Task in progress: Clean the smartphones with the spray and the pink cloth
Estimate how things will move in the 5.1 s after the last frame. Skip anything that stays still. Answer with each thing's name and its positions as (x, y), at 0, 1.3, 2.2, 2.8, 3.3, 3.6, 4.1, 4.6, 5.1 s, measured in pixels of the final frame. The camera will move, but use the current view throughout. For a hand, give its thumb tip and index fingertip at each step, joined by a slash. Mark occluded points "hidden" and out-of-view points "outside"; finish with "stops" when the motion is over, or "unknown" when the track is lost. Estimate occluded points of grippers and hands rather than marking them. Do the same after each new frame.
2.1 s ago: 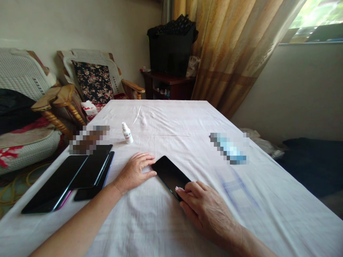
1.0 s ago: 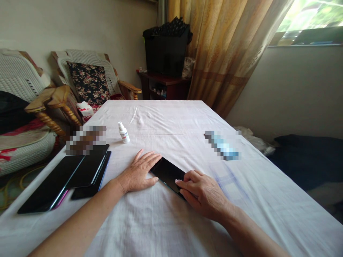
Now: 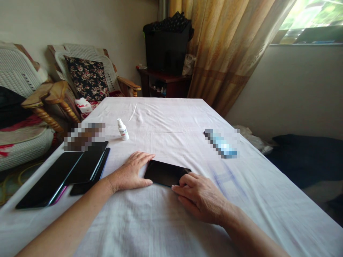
small pale pink cloth: (174, 186) (185, 167) (177, 174) (180, 171) (176, 174) (179, 171) (178, 172) (176, 171) (175, 165)
left hand: (148, 181)/(156, 158) (157, 191)/(157, 175) (157, 192)/(156, 178) (152, 172)/(157, 164) (155, 176)/(161, 169) (154, 176)/(162, 169) stops
right hand: (179, 195)/(174, 194) (189, 172)/(183, 169) (186, 181)/(175, 175) (189, 179)/(178, 172) (185, 181)/(174, 175) (187, 178)/(177, 172) (186, 180)/(176, 173) (184, 179)/(174, 171) (181, 171)/(173, 167)

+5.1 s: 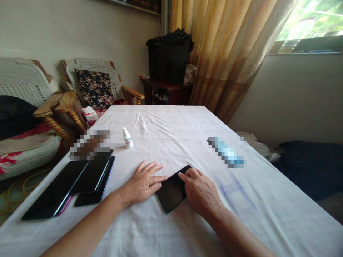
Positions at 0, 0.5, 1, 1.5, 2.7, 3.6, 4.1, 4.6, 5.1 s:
small pale pink cloth: (180, 174) (175, 176) (173, 176) (178, 183) (199, 180) (192, 168) (188, 165) (179, 171) (181, 177)
right hand: (187, 181)/(178, 177) (180, 184)/(172, 180) (179, 182)/(170, 179) (186, 189)/(175, 186) (206, 183)/(196, 184) (198, 173)/(189, 170) (193, 170)/(184, 166) (187, 176)/(176, 174) (190, 185)/(178, 182)

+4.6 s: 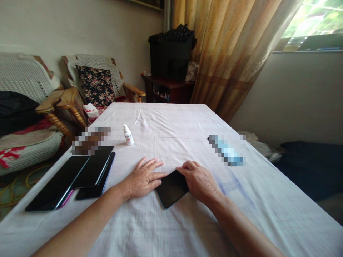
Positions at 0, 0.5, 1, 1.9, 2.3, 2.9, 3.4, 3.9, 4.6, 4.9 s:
small pale pink cloth: (178, 168) (180, 174) (185, 182) (184, 179) (188, 172) (184, 173) (193, 168) (190, 163) (200, 178) (195, 184)
right hand: (186, 173)/(175, 171) (189, 181)/(177, 179) (192, 186)/(183, 189) (192, 183)/(182, 182) (193, 178)/(184, 175) (190, 180)/(180, 174) (197, 171)/(191, 168) (196, 168)/(187, 164) (211, 187)/(198, 178) (206, 196)/(193, 184)

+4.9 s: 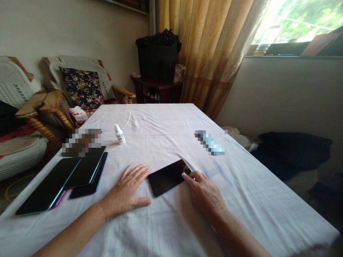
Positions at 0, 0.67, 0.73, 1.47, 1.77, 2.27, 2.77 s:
small pale pink cloth: (184, 174) (178, 179) (176, 180) (176, 180) (169, 185) (175, 177) (167, 180)
left hand: (150, 203)/(151, 173) (154, 197)/(152, 173) stops
right hand: (193, 184)/(182, 175) (188, 188)/(176, 179) (185, 190)/(174, 180) (186, 189)/(175, 180) (178, 194)/(167, 186) (184, 186)/(174, 179) (176, 188)/(166, 181)

